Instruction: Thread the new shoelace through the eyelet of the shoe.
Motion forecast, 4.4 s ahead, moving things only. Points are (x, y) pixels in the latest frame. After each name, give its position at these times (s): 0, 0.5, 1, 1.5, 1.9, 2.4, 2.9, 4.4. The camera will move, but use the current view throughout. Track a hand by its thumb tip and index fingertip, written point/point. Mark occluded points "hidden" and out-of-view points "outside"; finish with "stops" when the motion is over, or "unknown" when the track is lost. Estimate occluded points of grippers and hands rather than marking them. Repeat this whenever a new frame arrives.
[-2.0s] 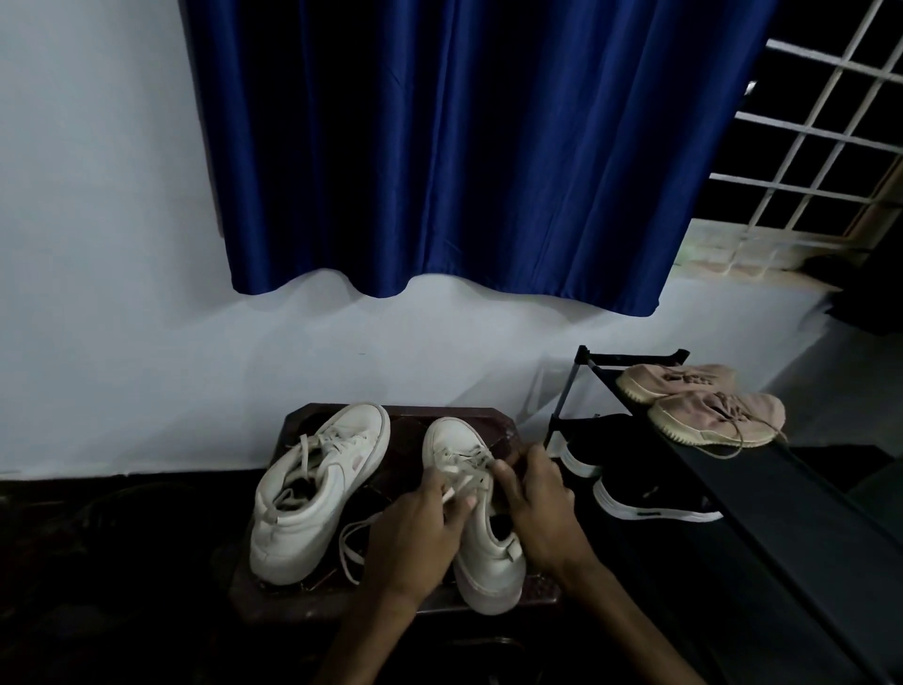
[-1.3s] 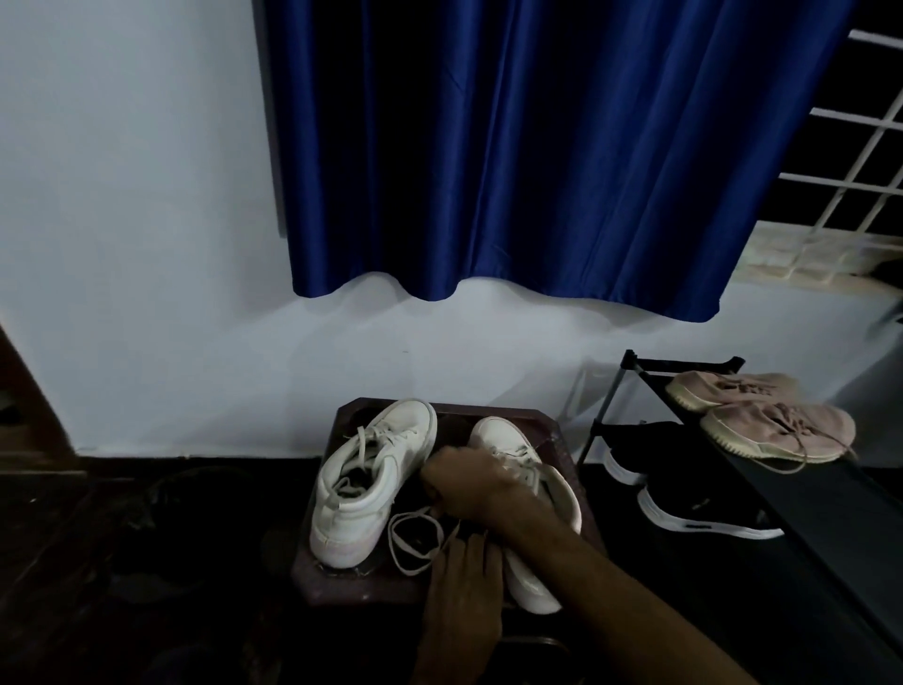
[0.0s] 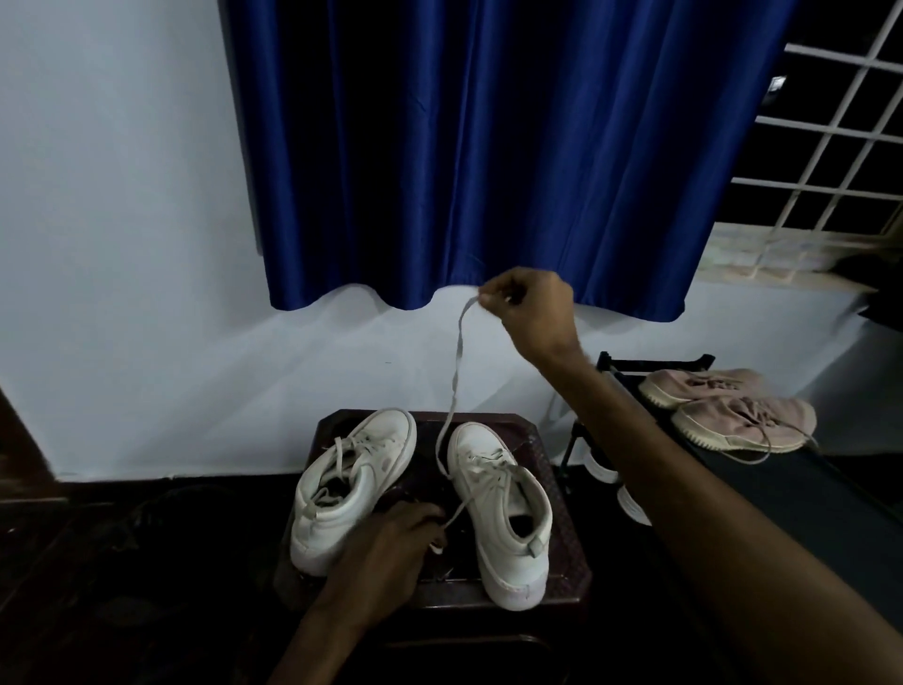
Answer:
white sneaker: (499, 514) (499, 514) (518, 521) (519, 523) (521, 523) (521, 524) (503, 518) (501, 512)
white shoelace: (451, 410) (466, 482) (492, 459) (450, 444) (445, 445) (442, 447) (519, 464) (523, 483)
left hand: (422, 559)/(447, 547) (472, 402)/(481, 414) (514, 455)/(510, 463) (517, 455)/(504, 474) (508, 451)/(499, 453) (513, 459)/(499, 473) (527, 471)/(515, 468) (500, 458)/(503, 467)
right hand: (483, 298)/(484, 291) (473, 404)/(476, 379) (533, 464)/(550, 489) (537, 467)/(536, 485) (537, 470)/(522, 470) (539, 470)/(534, 481) (541, 459)/(529, 479) (543, 491)/(535, 500)

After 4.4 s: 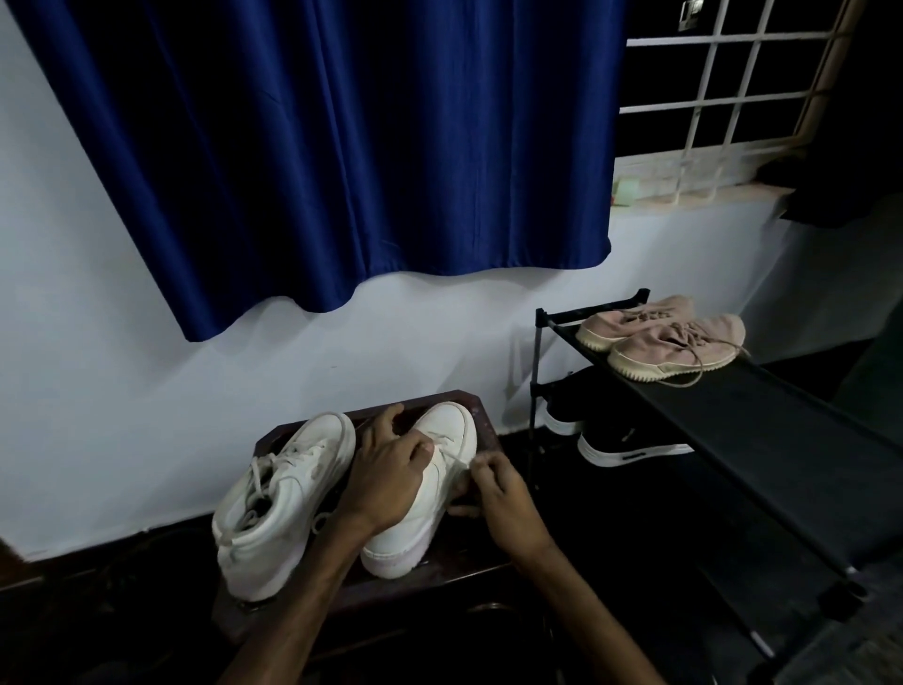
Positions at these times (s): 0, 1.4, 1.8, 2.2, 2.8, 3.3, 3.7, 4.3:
white shoelace: (451, 459) (480, 490) (481, 506) (448, 454) (454, 471) (430, 452) (433, 449) (422, 448)
left hand: (424, 440)/(433, 447) (421, 432)/(424, 430) (418, 441)/(427, 437) (427, 441)/(429, 448) (414, 445)/(421, 448) (396, 464)/(403, 473) (402, 453)/(402, 470) (287, 313)/(305, 330)
right hand: (472, 462)/(466, 474) (476, 499)/(497, 505) (486, 515)/(496, 518) (442, 459)/(457, 468) (455, 472)/(467, 479) (474, 476)/(471, 475) (476, 458)/(486, 458) (492, 224)/(490, 171)

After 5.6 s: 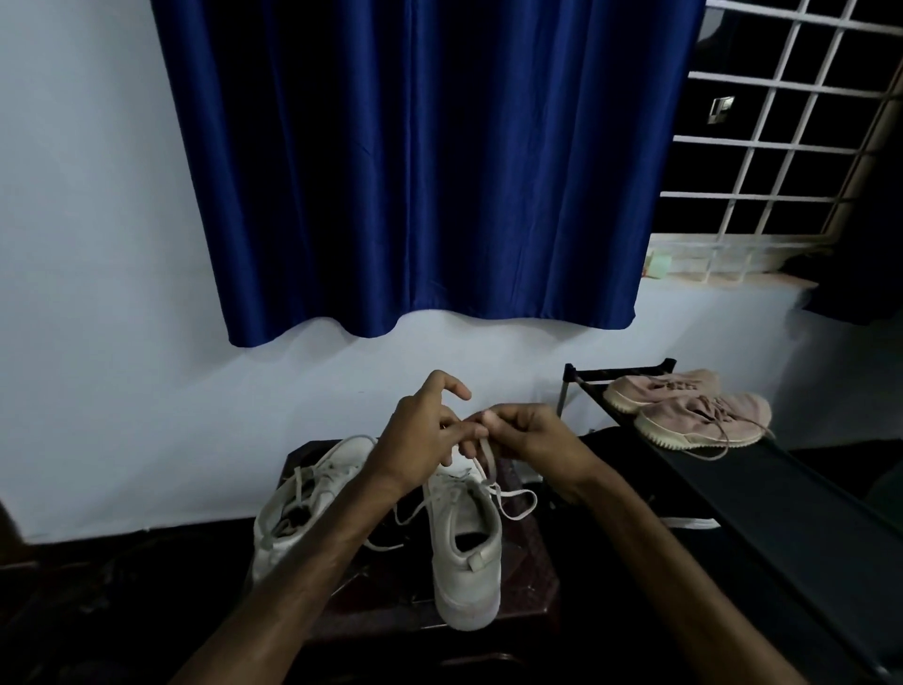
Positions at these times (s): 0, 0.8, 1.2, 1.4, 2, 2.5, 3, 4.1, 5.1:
white sneaker: (464, 540) (464, 533) (463, 535) (463, 536) (462, 528) (460, 540) (456, 531) (461, 537) (450, 516)
white shoelace: (488, 480) (477, 481) (450, 487) (448, 491) (453, 500) (450, 483) (432, 487) (454, 494) (400, 559)
left hand: (488, 425)/(466, 397) (459, 484)/(445, 505) (439, 491)/(447, 503) (443, 492)/(448, 494) (431, 516)/(431, 520) (459, 485)/(444, 474) (404, 475)/(409, 478) (443, 481)/(439, 482) (411, 590)/(410, 588)
right hand: (481, 416)/(465, 442) (463, 465)/(466, 473) (457, 487)/(459, 488) (452, 488)/(451, 487) (464, 503)/(463, 491) (457, 506)/(459, 493) (466, 506)/(462, 492) (465, 509)/(467, 485) (400, 547)/(397, 537)

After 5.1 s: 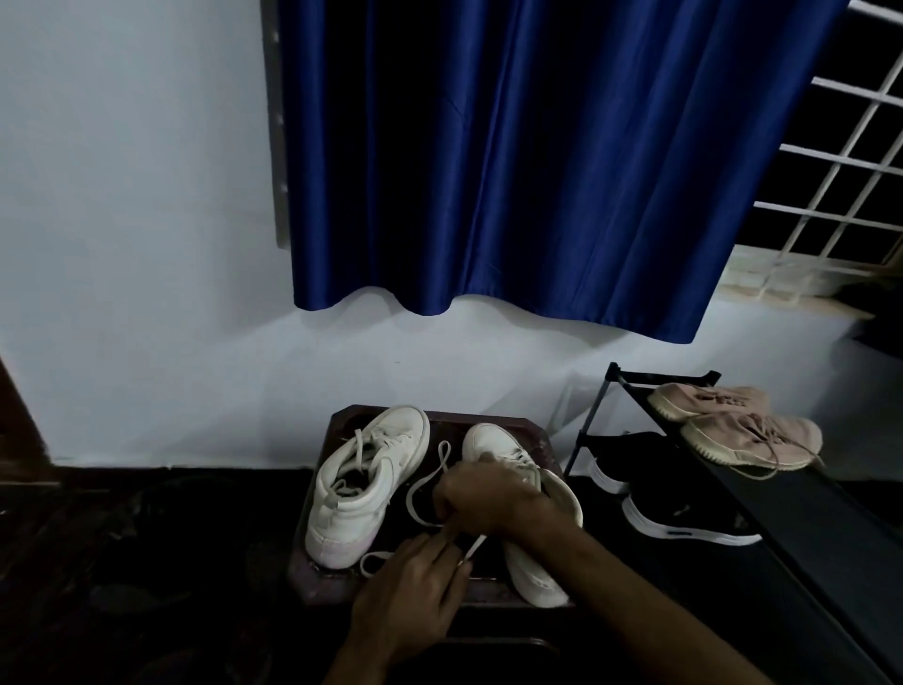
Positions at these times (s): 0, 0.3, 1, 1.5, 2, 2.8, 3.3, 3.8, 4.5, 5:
white sneaker: (525, 487) (525, 487) (525, 487) (525, 487) (525, 487) (562, 528) (547, 534) (530, 527) (542, 523) (549, 524)
white shoelace: (451, 534) (462, 537) (440, 522) (467, 493) (490, 515) (445, 523) (439, 524) (533, 467) (562, 492) (538, 472)
left hand: (465, 566)/(460, 564) (466, 555)/(457, 554) (455, 558)/(449, 557) (447, 445)/(458, 423) (503, 430)/(508, 433) (551, 459)/(544, 457) (544, 459)/(542, 461) (546, 470)/(540, 470) (531, 484)/(528, 478) (541, 486)/(525, 470)
right hand: (451, 522)/(446, 512) (439, 492)/(446, 485) (452, 513)/(449, 517) (488, 408)/(474, 404) (522, 423)/(528, 409) (567, 466)/(575, 488) (550, 470)/(555, 479) (546, 474)/(542, 478) (579, 499)/(573, 512) (539, 476)/(559, 499)

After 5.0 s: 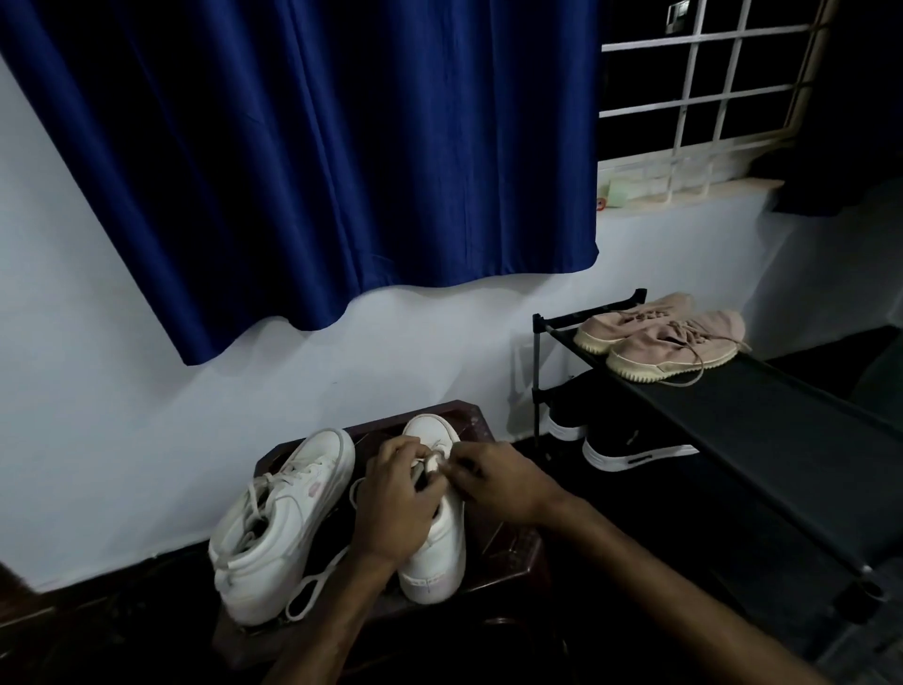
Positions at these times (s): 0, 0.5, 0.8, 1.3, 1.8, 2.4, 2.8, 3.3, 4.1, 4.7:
white sneaker: (439, 514) (455, 513) (462, 514) (462, 522) (460, 518) (457, 521) (455, 515) (442, 511) (230, 480) (230, 480)
white shoelace: (435, 460) (470, 482) (476, 498) (488, 496) (489, 501) (466, 482) (467, 488) (418, 458) (417, 311) (364, 221)
left hand: (438, 475)/(433, 460) (448, 487)/(456, 464) (454, 486)/(457, 459) (456, 490)/(450, 467) (455, 493)/(445, 468) (461, 489)/(435, 448) (449, 480)/(419, 476) (419, 459)/(404, 464) (297, 134)/(329, 107) outside/(289, 7)
right hand: (437, 465)/(462, 481) (464, 459)/(477, 471) (451, 467)/(465, 482) (461, 468)/(473, 476) (476, 496)/(489, 497) (463, 494)/(492, 501) (482, 498)/(497, 510) (441, 487)/(461, 451) (375, 103)/(356, 106) outside

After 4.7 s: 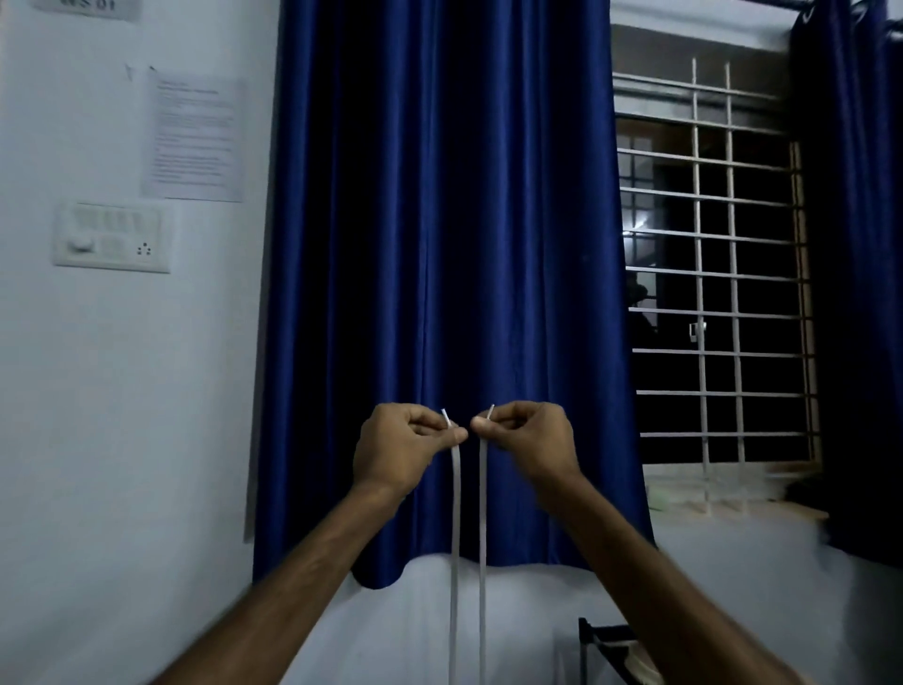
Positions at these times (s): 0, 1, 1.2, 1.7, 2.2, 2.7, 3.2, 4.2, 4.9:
white shoelace: (468, 551) (471, 551) (471, 555) (469, 557) (463, 555) (479, 582) outside outside (470, 618)
left hand: (466, 431)/(454, 432) (476, 425)/(451, 409) (478, 427)/(453, 409) (470, 424)/(436, 403) (464, 416)/(431, 397) (450, 448)/(479, 468) (480, 587)/(487, 610) (512, 616)/(546, 645) (491, 489)/(505, 517)
right hand: (471, 423)/(477, 423) (473, 411)/(488, 397) (474, 410)/(489, 398) (475, 426)/(469, 421) (470, 417)/(465, 418) (463, 428)/(461, 426) (491, 573)/(490, 566) (516, 615)/(522, 620) (504, 462)/(497, 478)

